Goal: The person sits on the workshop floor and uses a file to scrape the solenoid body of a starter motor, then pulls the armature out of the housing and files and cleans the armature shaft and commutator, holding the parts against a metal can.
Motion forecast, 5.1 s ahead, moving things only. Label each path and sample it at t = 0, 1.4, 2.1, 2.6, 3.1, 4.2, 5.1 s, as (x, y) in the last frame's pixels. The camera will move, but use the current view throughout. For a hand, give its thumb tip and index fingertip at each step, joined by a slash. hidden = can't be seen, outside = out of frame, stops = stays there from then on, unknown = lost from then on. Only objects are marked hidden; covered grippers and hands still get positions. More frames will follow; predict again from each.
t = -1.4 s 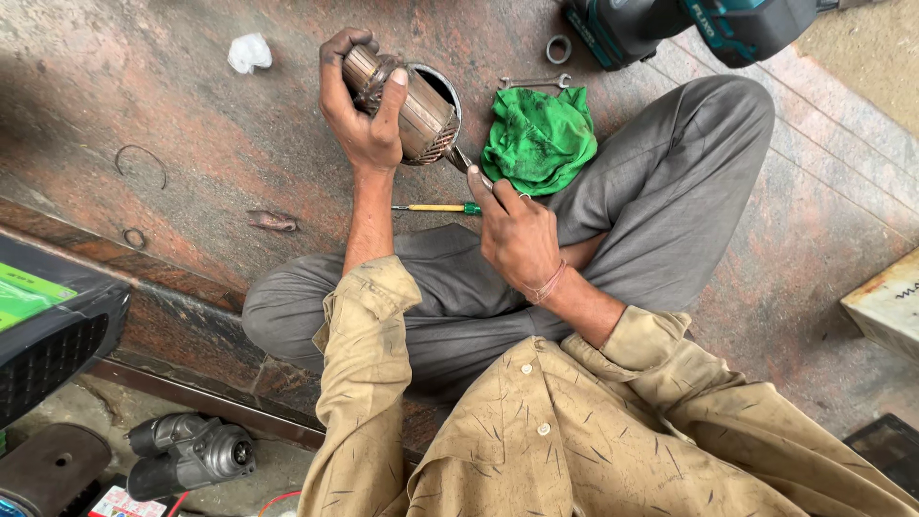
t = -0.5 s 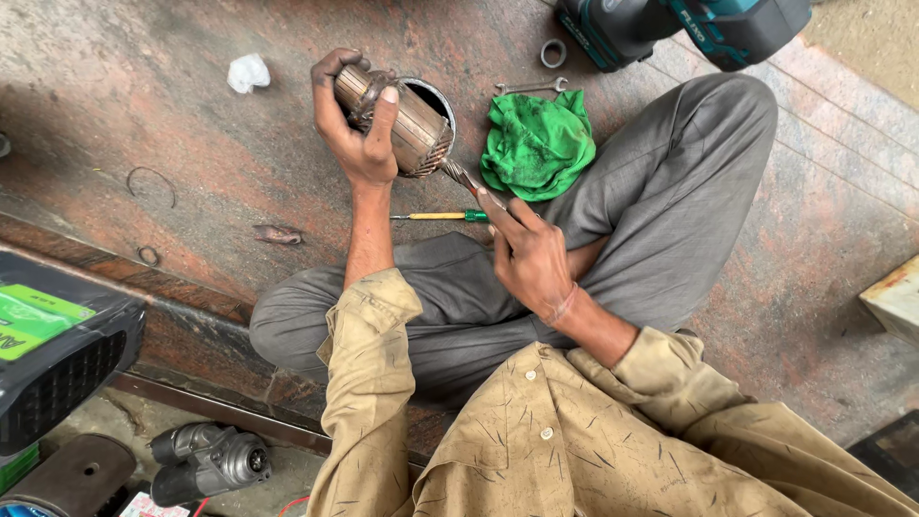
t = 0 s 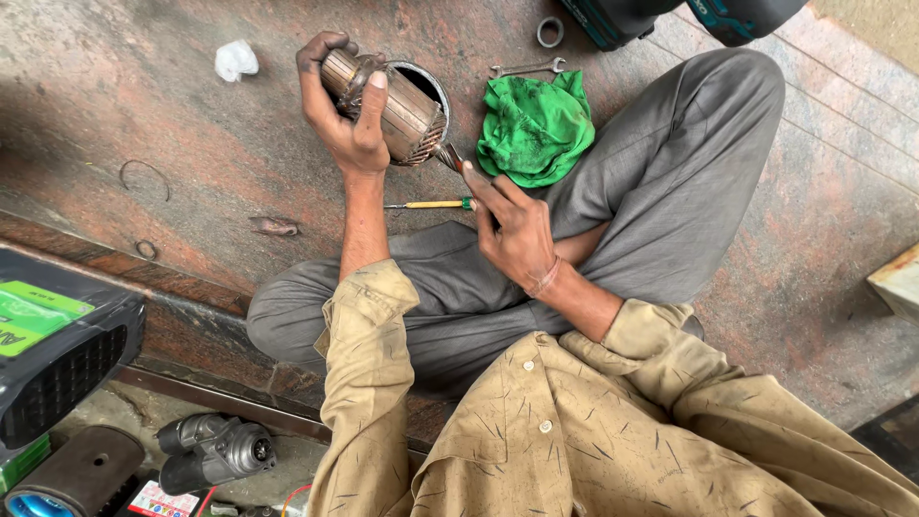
thin red file blade: (458, 161) (469, 171) (454, 152) (491, 207) (526, 182) (495, 150) (471, 205)
left hand: (377, 81)/(343, 42) (381, 75)/(348, 38) (380, 78)/(345, 41) (382, 78)/(346, 40) (385, 65)/(345, 26) (372, 56)/(331, 43) (380, 64)/(328, 52)
right hand: (482, 211)/(473, 176) (482, 203)/(475, 162) (481, 200)/(463, 160) (503, 227)/(480, 184) (528, 190)/(520, 154) (501, 164)/(497, 175) (482, 214)/(484, 198)

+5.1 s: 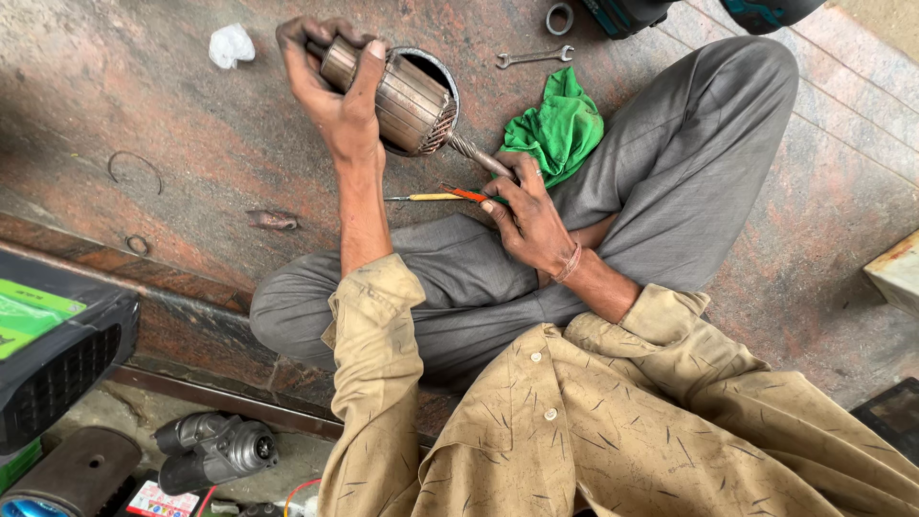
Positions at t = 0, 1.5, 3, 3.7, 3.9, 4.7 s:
thin red file blade: (474, 197) (475, 153) (475, 157) (477, 154) (474, 144) (480, 150)
right hand: (485, 206)/(487, 190) (497, 198)/(484, 160) (494, 203)/(482, 169) (499, 200)/(487, 160) (501, 192)/(485, 150) (503, 193)/(487, 154)

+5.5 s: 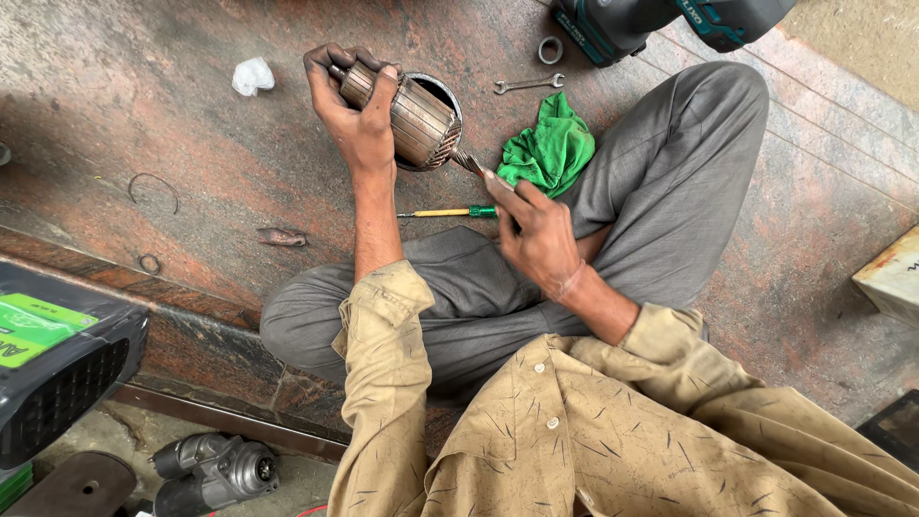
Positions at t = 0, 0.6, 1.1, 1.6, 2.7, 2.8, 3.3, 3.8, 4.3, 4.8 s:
thin red file blade: (480, 168) (484, 177) (473, 167) (531, 204) (620, 169) (616, 173) (653, 178) (646, 166) (499, 176) (497, 187)
green cloth rag: (550, 148) (550, 148) (550, 148) (550, 148) (550, 148) (550, 148) (582, 184) (588, 165) stops
left hand: (390, 72)/(352, 60) (388, 73)/(350, 61) (387, 71)/(349, 59) (391, 70)/(351, 59) (387, 67)/(345, 50) (387, 65)/(333, 46) (402, 66)/(336, 49) (389, 75)/(326, 52) (392, 88)/(335, 60) (392, 87)/(338, 58)
right hand: (500, 209)/(487, 174) (501, 205)/(487, 165) (497, 217)/(479, 172) (536, 224)/(530, 187) (644, 196)/(631, 164) (634, 201)/(621, 169) (700, 189)/(673, 181) (670, 191)/(663, 162) (520, 197)/(508, 169) (510, 212)/(504, 183)

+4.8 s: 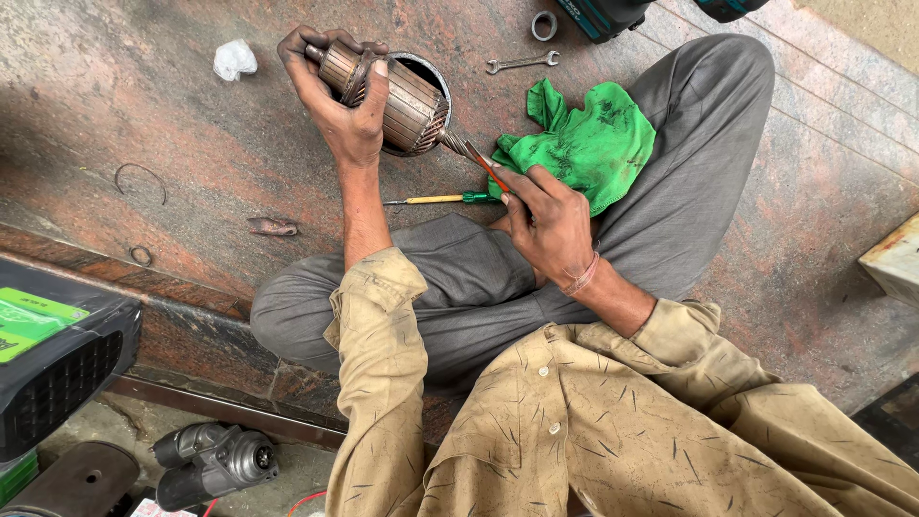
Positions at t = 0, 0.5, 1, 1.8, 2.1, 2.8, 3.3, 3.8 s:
thin red file blade: (491, 171) (478, 161) (474, 157) (487, 181) (492, 190) (483, 162) (479, 160) (472, 155)
right hand: (506, 197)/(498, 167) (498, 201)/(487, 170) (493, 194)/(478, 162) (507, 215)/(486, 177) (511, 212)/(496, 179) (511, 201)/(495, 166) (505, 201)/(485, 168) (498, 205)/(478, 161)

